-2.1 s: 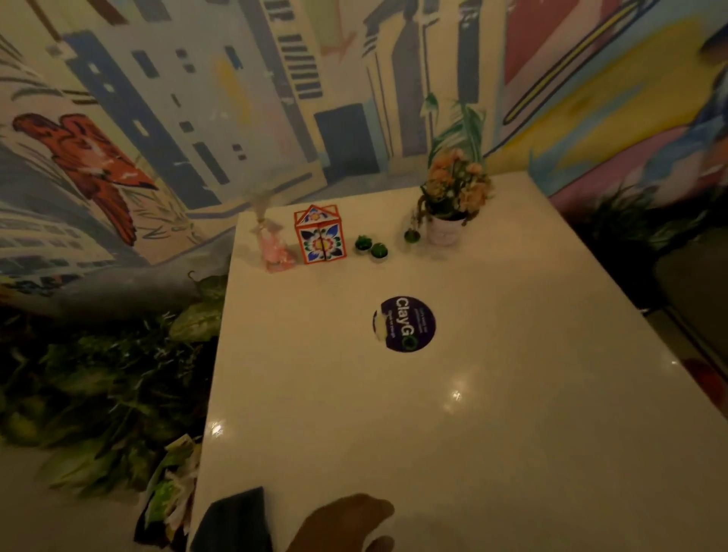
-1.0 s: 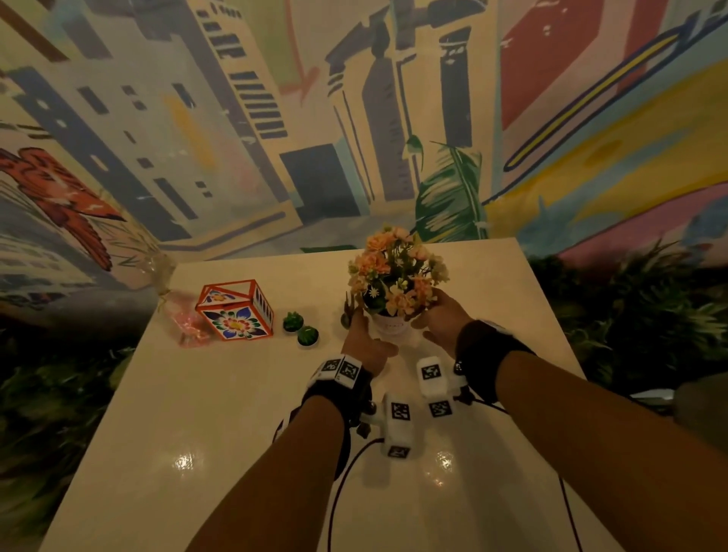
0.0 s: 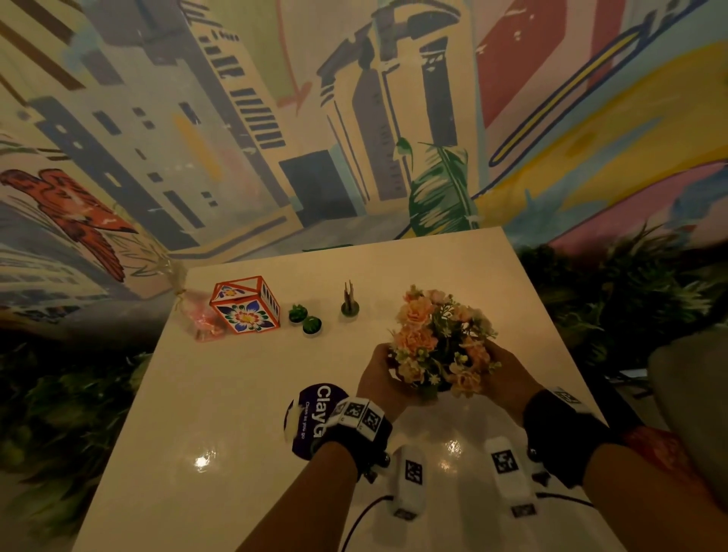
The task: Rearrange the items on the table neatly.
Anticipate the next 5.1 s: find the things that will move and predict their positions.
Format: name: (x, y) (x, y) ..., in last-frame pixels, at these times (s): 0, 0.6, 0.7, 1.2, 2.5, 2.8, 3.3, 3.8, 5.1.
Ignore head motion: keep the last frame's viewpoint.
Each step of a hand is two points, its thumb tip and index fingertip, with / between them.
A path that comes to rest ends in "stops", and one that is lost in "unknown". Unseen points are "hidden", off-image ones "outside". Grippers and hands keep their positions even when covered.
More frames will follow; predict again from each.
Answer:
pot of orange flowers: (441, 345) (452, 356) stops
small spiky potted plant: (349, 305) (349, 305) (349, 305) hidden hidden hidden (376, 378) stops
tiny green succulent: (298, 314) (298, 314) (298, 314) (298, 314) (298, 314) (298, 314) (298, 314) hidden (310, 392)
left hand: (442, 403)/(404, 353) (424, 407)/(402, 368) (389, 380)/(375, 360) unknown
right hand: (455, 374)/(452, 345) (471, 391)/(470, 361) (477, 410)/(478, 368) unknown

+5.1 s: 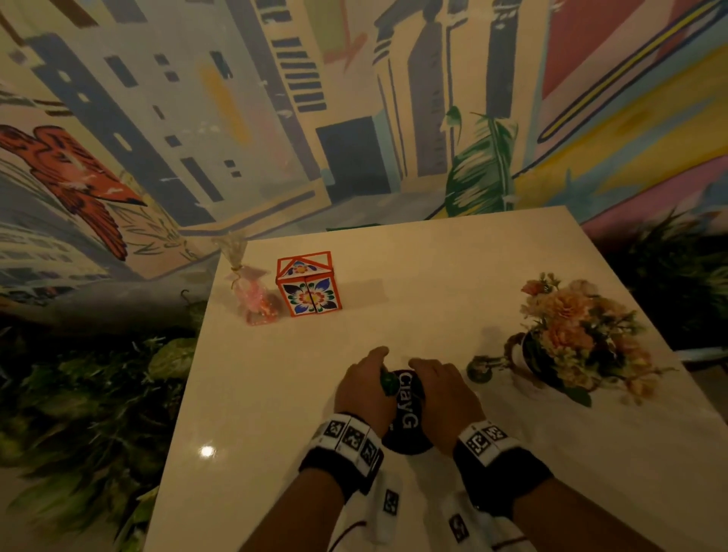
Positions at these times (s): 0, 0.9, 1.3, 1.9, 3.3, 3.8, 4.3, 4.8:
orange-edged patterned box: (308, 285) (308, 285) (308, 285) (311, 301) (339, 363) stops
pink cellophane gift bag: (254, 296) (254, 296) (254, 296) (254, 296) (254, 296) (254, 296) (253, 298) (257, 355)
left hand: (395, 389)/(386, 348) (391, 387)/(382, 348) (289, 313)/(269, 288) (301, 311)/(289, 299) (324, 385)/(312, 337) (235, 317)/(205, 297) (262, 292)/(246, 287) (268, 355)/(251, 350)
right hand: (415, 404)/(408, 355) (424, 397)/(413, 347) (352, 334)/(361, 288) (326, 324)/(325, 282) (358, 375)/(346, 328) stops

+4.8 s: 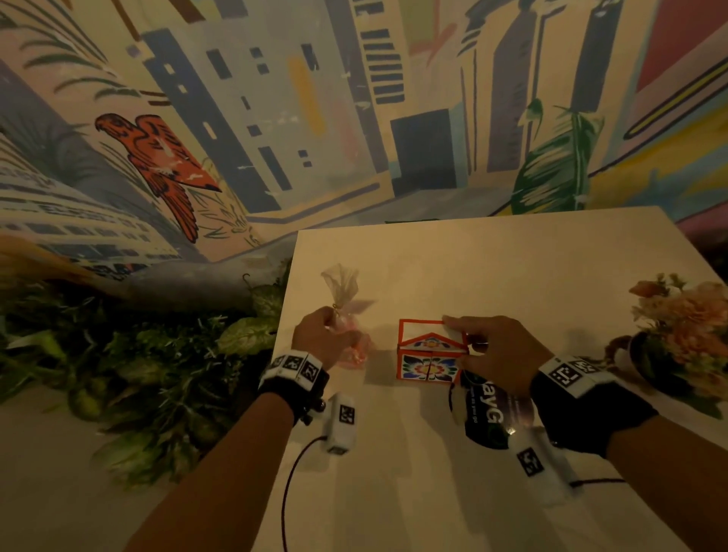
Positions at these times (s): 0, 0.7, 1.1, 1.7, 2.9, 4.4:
pink cellophane gift bag: (349, 333) (354, 352) (349, 326) (357, 359) (359, 352) (359, 352)
left hand: (359, 334)/(343, 328) (370, 357)/(336, 332) (418, 362)/(415, 313) (360, 358)/(351, 353) (416, 433)/(411, 429) (528, 394)/(516, 366)
right hand: (458, 360)/(444, 315) (457, 365)/(444, 313) (457, 365)/(443, 310) (481, 366)/(474, 311) (546, 427)/(536, 413) (575, 437)/(552, 411)

